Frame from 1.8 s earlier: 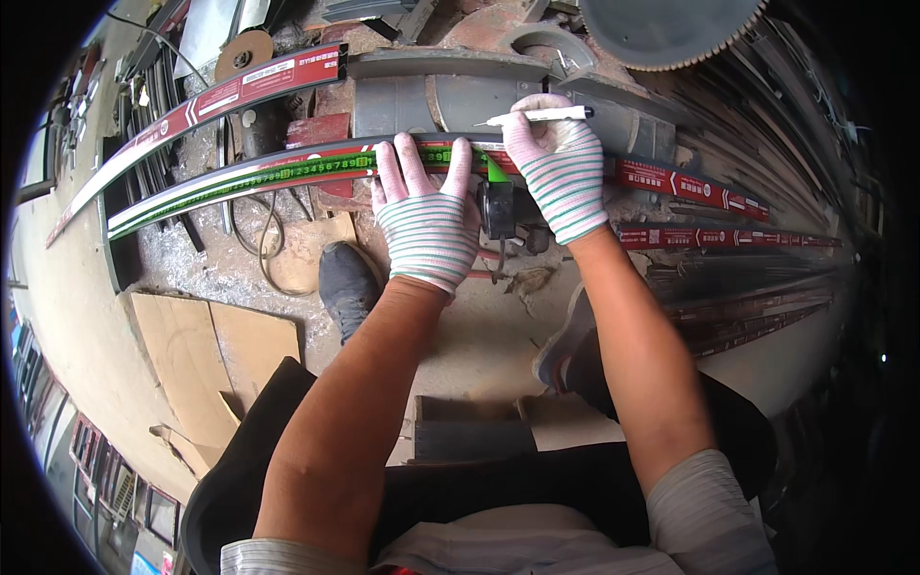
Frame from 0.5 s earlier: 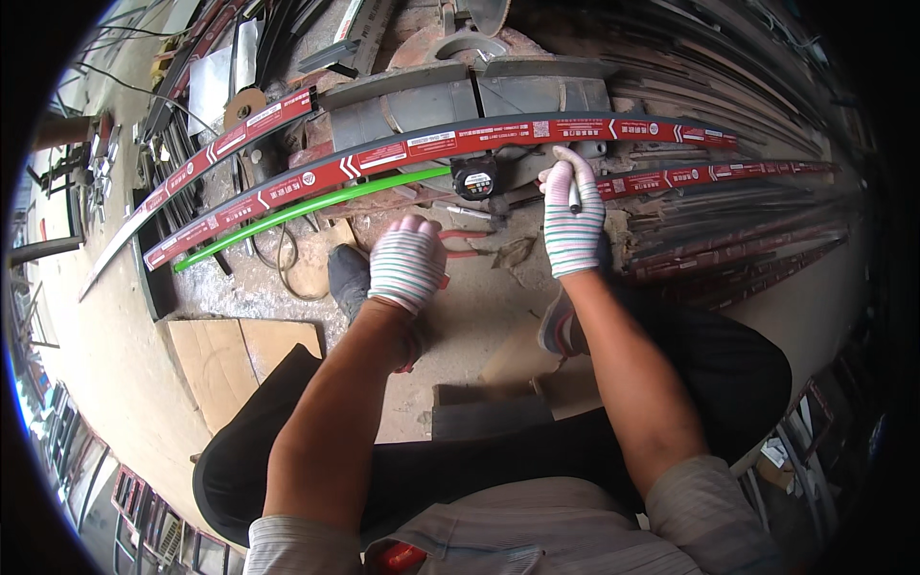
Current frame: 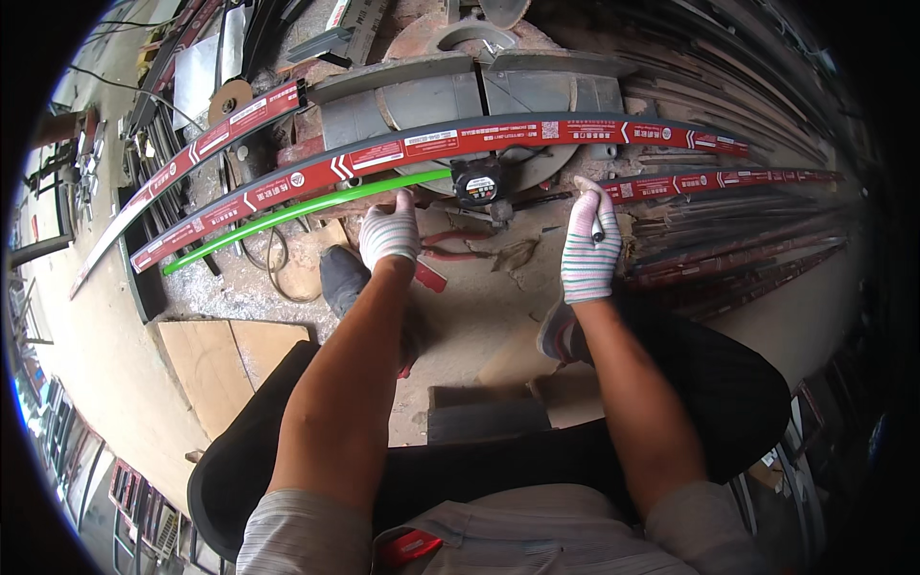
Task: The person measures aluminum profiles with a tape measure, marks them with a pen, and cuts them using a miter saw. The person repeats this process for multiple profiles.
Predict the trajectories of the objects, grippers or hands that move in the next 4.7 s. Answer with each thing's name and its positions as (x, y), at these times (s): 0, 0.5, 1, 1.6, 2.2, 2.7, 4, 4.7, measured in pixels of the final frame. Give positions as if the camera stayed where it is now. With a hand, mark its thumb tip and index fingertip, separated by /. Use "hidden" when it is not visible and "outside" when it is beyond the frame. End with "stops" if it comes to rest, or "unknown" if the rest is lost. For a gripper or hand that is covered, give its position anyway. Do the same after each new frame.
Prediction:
long aluminum profile with red film: (443, 141) (443, 141) (443, 141) (443, 141) (443, 141) (443, 141) (434, 144) (478, 129)
black tape measure with green blade: (477, 183) (477, 183) (477, 183) (477, 183) (477, 183) (477, 183) (503, 282) (488, 236)
white marker pen: (595, 223) (588, 231) (574, 263) (571, 267) (553, 269) (534, 214) (541, 220) (541, 220)
left hand: (404, 192)/(392, 214) (405, 205)/(401, 215) (458, 222)/(469, 227) (493, 236)/(504, 240) (512, 268)/(516, 280) (436, 247)/(436, 253) (263, 238)/(252, 216) (260, 206)/(257, 182)
right hand: (590, 193)/(578, 180) (585, 210)/(576, 210) (584, 220)/(561, 235) (568, 225)/(554, 237) (554, 242)/(539, 265) (552, 200)/(545, 215) (493, 298)/(497, 268) (487, 231)/(496, 231)

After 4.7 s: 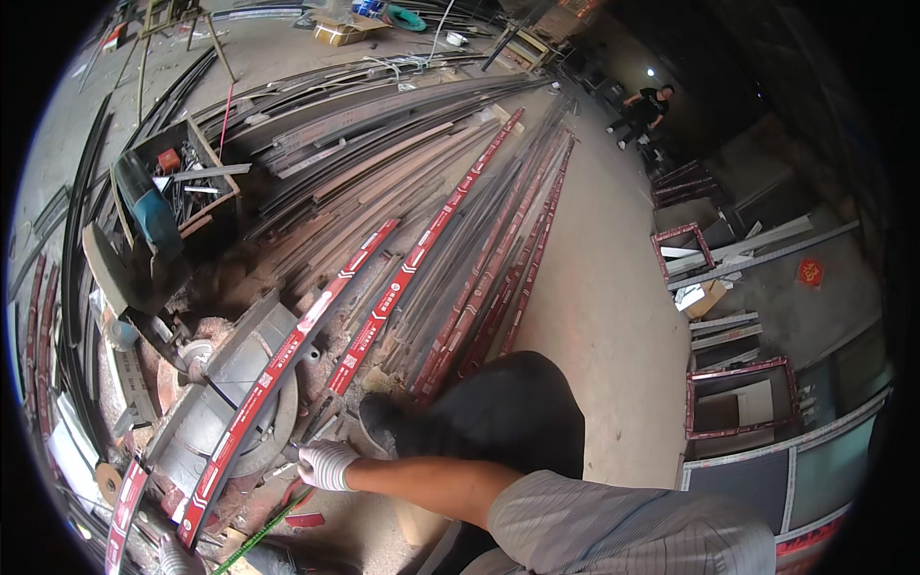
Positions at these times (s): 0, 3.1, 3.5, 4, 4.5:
long aluminum profile with red film: (252, 402) hidden hidden (101, 167) (217, 223)
black tape measure with green blade: (306, 471) (344, 468) stops

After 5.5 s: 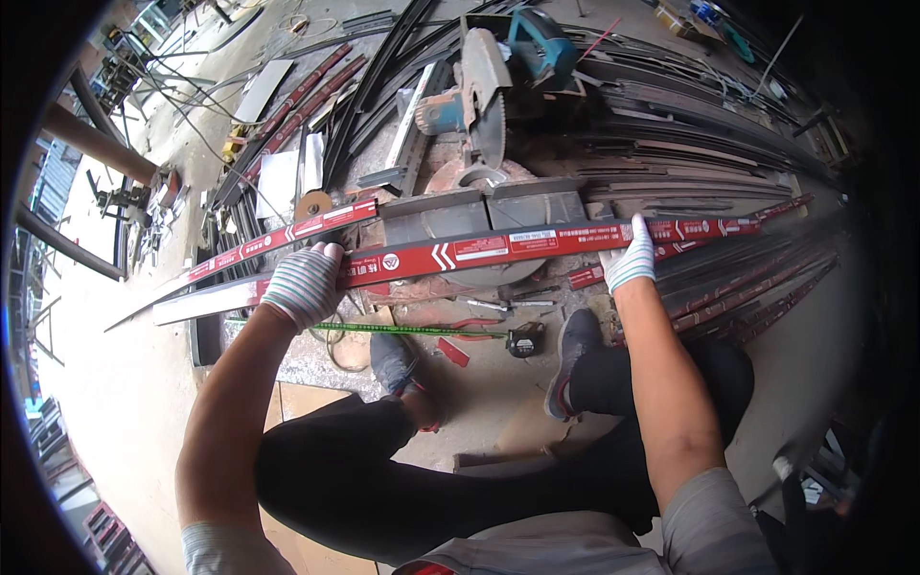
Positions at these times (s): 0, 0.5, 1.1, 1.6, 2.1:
long aluminum profile with red film: (503, 247) (491, 243) (490, 226) stops
left hand: (343, 280)/(334, 265) (368, 264)/(367, 254) (370, 251)/(367, 241) (370, 248)/(366, 237) (372, 245)/(365, 233)
right hand: (641, 212)/(624, 217) (601, 215)/(588, 223) (617, 200)/(607, 207) stops

